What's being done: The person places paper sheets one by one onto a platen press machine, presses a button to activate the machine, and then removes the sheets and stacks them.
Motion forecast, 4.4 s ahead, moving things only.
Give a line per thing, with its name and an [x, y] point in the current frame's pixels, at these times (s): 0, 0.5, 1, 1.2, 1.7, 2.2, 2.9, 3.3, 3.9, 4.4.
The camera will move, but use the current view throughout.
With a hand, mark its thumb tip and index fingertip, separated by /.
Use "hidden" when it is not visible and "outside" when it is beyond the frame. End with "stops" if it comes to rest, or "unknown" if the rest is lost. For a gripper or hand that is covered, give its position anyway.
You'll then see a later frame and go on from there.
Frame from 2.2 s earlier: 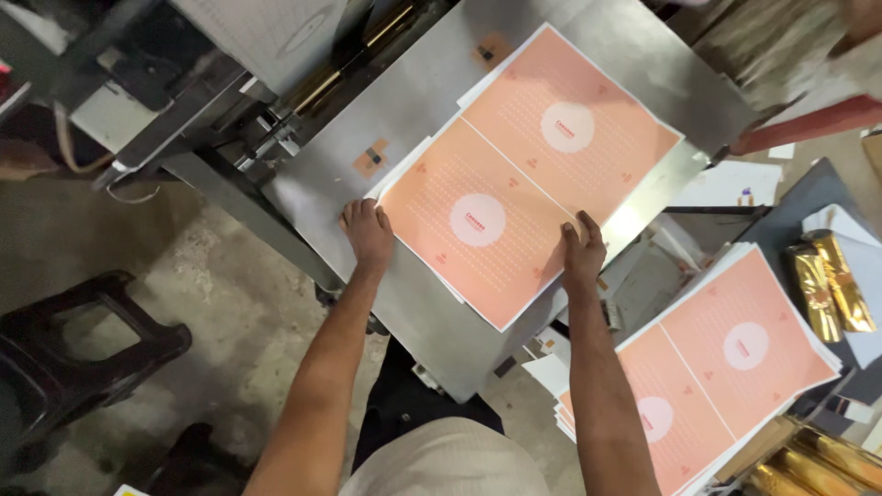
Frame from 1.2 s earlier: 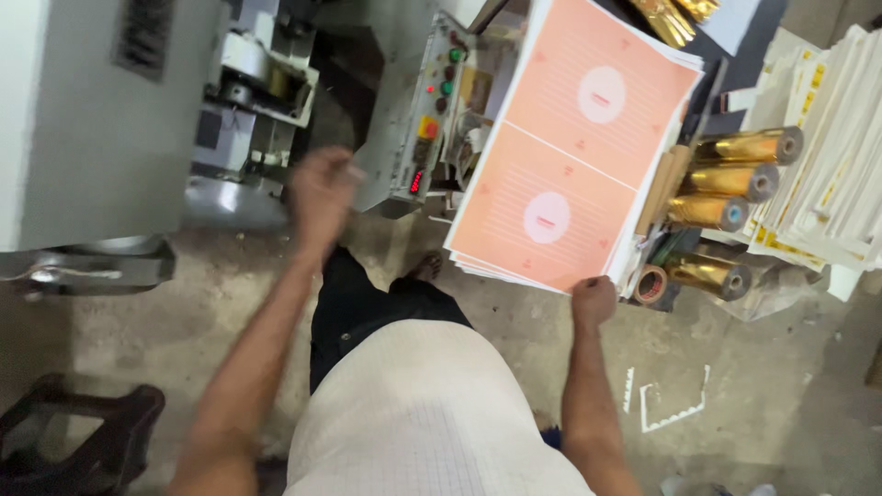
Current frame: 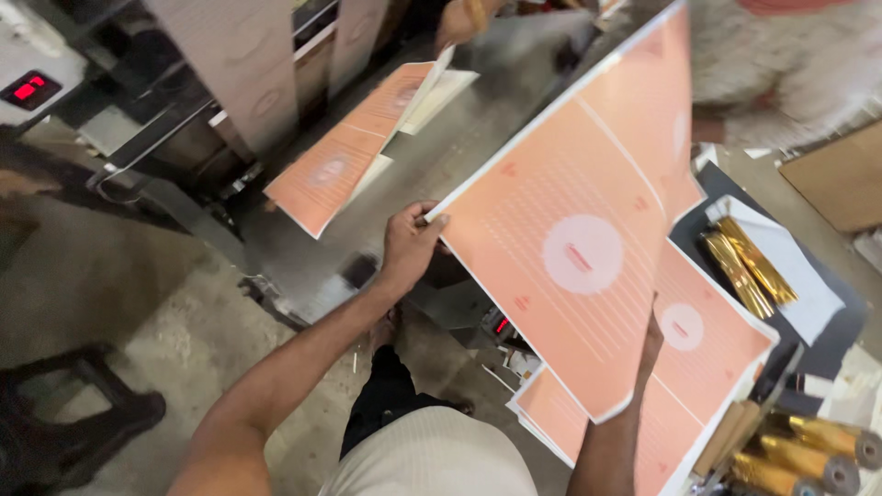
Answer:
peach printed paper sheet: [627, 179] [429, 175] [375, 126] [375, 126] [375, 126] [375, 126] [375, 126] hidden hidden hidden
peach printed paper sheet: [659, 379] [659, 379] [659, 379] [659, 379] [644, 370] [658, 370] [509, 174] [430, 182] [364, 129] [364, 129]
left hand: [445, 218]/[446, 212] [326, 220]/[321, 215] [264, 170]/[257, 165] [296, 168]/[299, 160] [533, 406]/[530, 365] [597, 378]/[598, 362] [381, 217]/[377, 215] [319, 206]/[313, 203] [292, 157]/[295, 146] [524, 403]/[520, 364]
right hand: [612, 307]/[620, 291] [483, 246]/[496, 236] [541, 316]/[549, 308] [616, 433]/[623, 437] [583, 443]/[585, 447] [639, 474]/[664, 475] [550, 236]/[567, 223] [482, 234]/[494, 225] [593, 406]/[601, 404] [588, 456]/[589, 461]

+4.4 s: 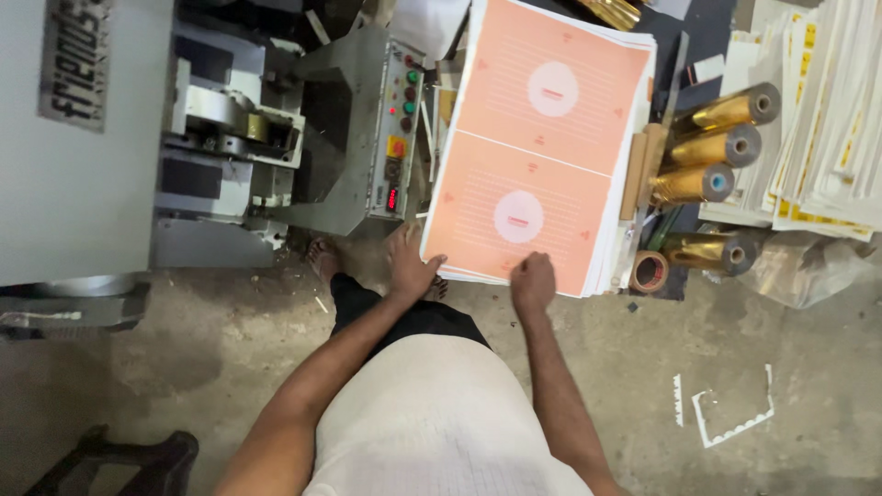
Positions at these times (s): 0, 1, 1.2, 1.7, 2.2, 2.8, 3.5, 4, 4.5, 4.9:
peach printed paper sheet: [533, 153] outside [266, 42] [170, 94] outside outside outside outside hidden hidden
peach printed paper sheet: hidden [534, 149] [534, 149] [534, 149] [534, 149] [531, 145] outside [125, 66] outside outside
left hand: [442, 256]/[419, 223] [193, 132]/[193, 130] [158, 174]/[150, 172] [90, 206]/[75, 206] outside [440, 249]/[421, 217] [239, 93]/[236, 74] [150, 189]/[144, 188] [64, 209]/[47, 214] outside
right hand: [523, 261]/[526, 265] [430, 96]/[436, 75] [336, 88]/[345, 65] [298, 124]/[305, 107] [557, 246]/[568, 247] [499, 247]/[504, 249] [503, 118]/[497, 100] [308, 104]/[319, 79] [316, 140]/[321, 123] [550, 241]/[560, 241]

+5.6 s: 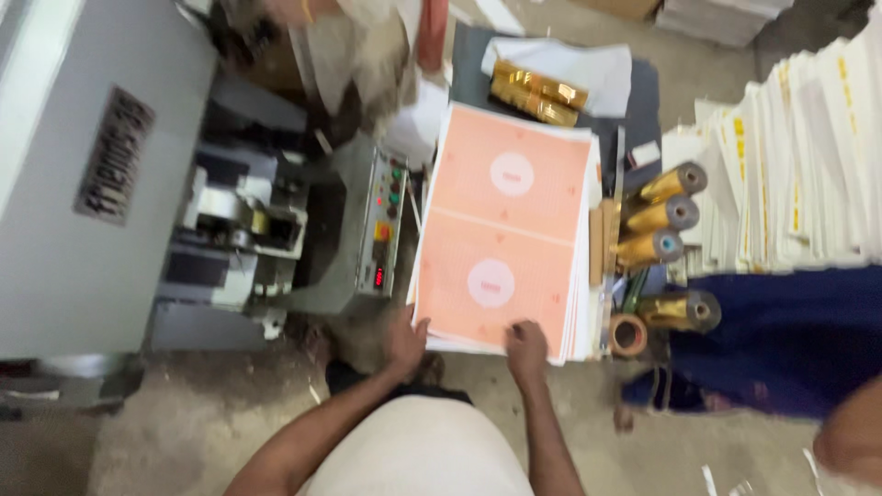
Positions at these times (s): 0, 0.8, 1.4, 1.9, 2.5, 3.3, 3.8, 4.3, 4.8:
peach printed paper sheet: [500, 226] [286, 90] [166, 196] [44, 177] [44, 177] [44, 177] [44, 177] hidden hidden
peach printed paper sheet: hidden [504, 233] [504, 233] [504, 233] [485, 231] [444, 208] [294, 163] [260, 176] [171, 162]
left hand: [431, 314]/[419, 295] [185, 229]/[185, 228] [108, 299]/[100, 305] [10, 259]/[10, 249] [407, 319]/[388, 302] [326, 214]/[330, 204] [164, 264]/[163, 264] unknown
right hand: [508, 326]/[514, 322] [373, 161]/[378, 145] [287, 223]/[293, 212] [472, 292]/[479, 287] [482, 332]/[486, 332] [476, 277]/[469, 264] [336, 196]/[347, 180] [275, 186]/[284, 167] [193, 162]/[201, 144]

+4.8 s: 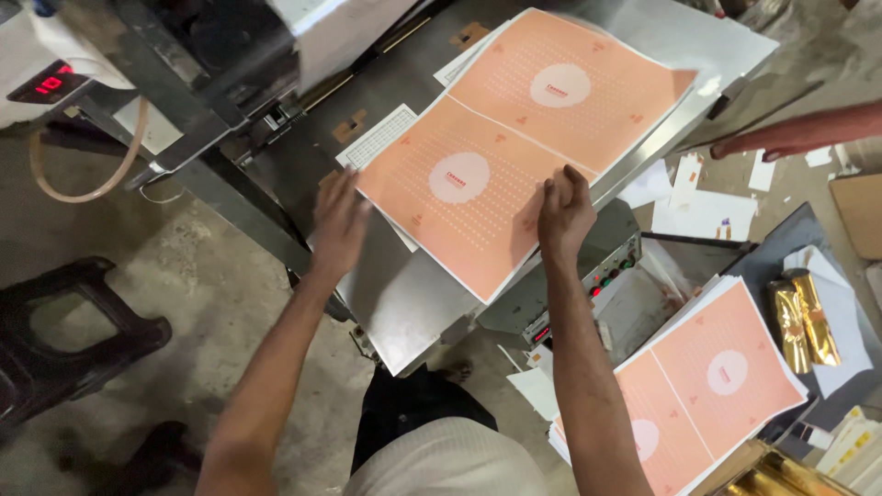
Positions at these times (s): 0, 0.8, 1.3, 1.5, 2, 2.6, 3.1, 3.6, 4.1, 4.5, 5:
peach printed paper sheet: [514, 134] [479, 122] [467, 127] [467, 128] [482, 125] stops
left hand: [363, 202]/[354, 174] [372, 176]/[357, 144] [343, 164]/[338, 141] [338, 154]/[334, 137] [307, 198]/[304, 176] [312, 368]/[305, 366] [474, 378]/[476, 354] [489, 407]/[494, 383] [123, 311]/[89, 302] [100, 304]/[63, 298] [238, 371]/[224, 361]
right hand: [555, 178]/[571, 165] [523, 249]/[535, 229] [537, 344]/[544, 328] [538, 347]/[546, 333] [556, 312]/[582, 303] [581, 262]/[610, 269] [655, 482]/[662, 485] [610, 455]/[620, 457] [566, 362]/[579, 355] [563, 313]/[598, 300] [566, 280]/[607, 274]

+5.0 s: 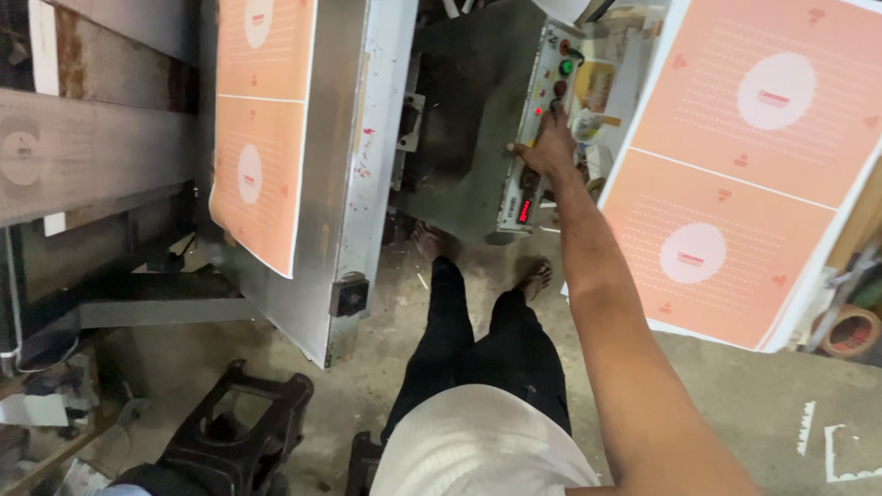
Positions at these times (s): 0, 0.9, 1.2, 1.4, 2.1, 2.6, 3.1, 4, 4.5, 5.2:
peach printed paper sheet: [732, 179] [743, 183] [750, 186] [756, 197] [438, 34] [319, 117] [214, 106] [214, 106] [214, 106] hidden
peach printed paper sheet: hidden hidden hidden [730, 173] [730, 173] [730, 173] [730, 173] [749, 180] outside [337, 109]
left hand: [296, 412]/[290, 408] [592, 276]/[560, 238] [604, 275]/[594, 253] [649, 244]/[647, 219] [344, 189]/[337, 182] [267, 214]/[254, 213] [140, 248]/[130, 237] [630, 261]/[621, 237] [442, 169]/[436, 143] [272, 207]/[262, 208]
right hand: [506, 142]/[548, 97] [711, 305]/[713, 304] [676, 297]/[681, 296] [730, 295]/[771, 279] [557, 97]/[575, 61] [446, 147]/[454, 124] [664, 229]/[675, 222] [727, 295]/[757, 283] [699, 168]/[689, 128] [453, 138]/[462, 117]

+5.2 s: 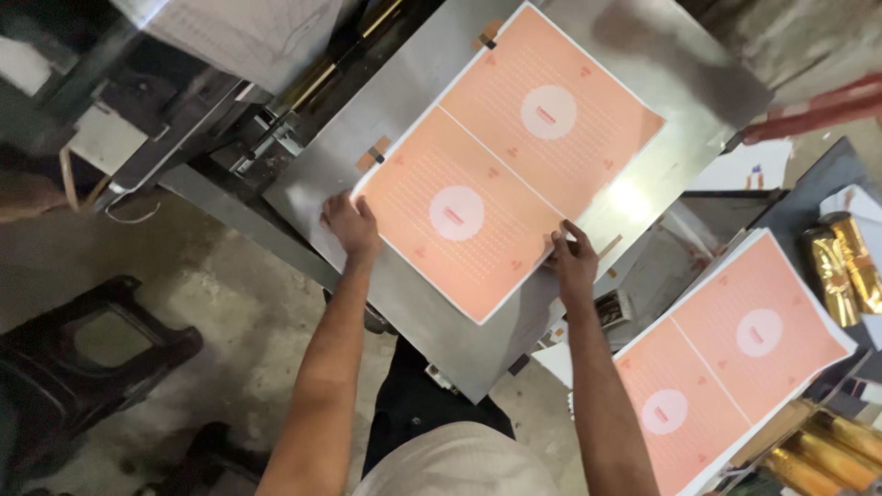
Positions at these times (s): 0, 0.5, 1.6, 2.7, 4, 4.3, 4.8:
peach printed paper sheet: [503, 163] [454, 101] hidden hidden hidden hidden hidden
peach printed paper sheet: [711, 372] [711, 372] [694, 345] [514, 147] hidden hidden [441, 105]
peach printed paper sheet: hidden hidden hidden [707, 355] [720, 371] [743, 383] [736, 168]
left hand: [366, 189]/[356, 183] [306, 136]/[301, 123] [605, 364]/[606, 357] [374, 173]/[366, 164] [592, 386]/[591, 363] [711, 388]/[716, 370] [522, 218]/[518, 209]
right hand: [555, 236]/[564, 222] [634, 362]/[643, 356] [652, 448]/[655, 448] [563, 204]/[578, 191] [639, 447]/[643, 450] [689, 454]/[704, 448] [723, 292]/[729, 269]

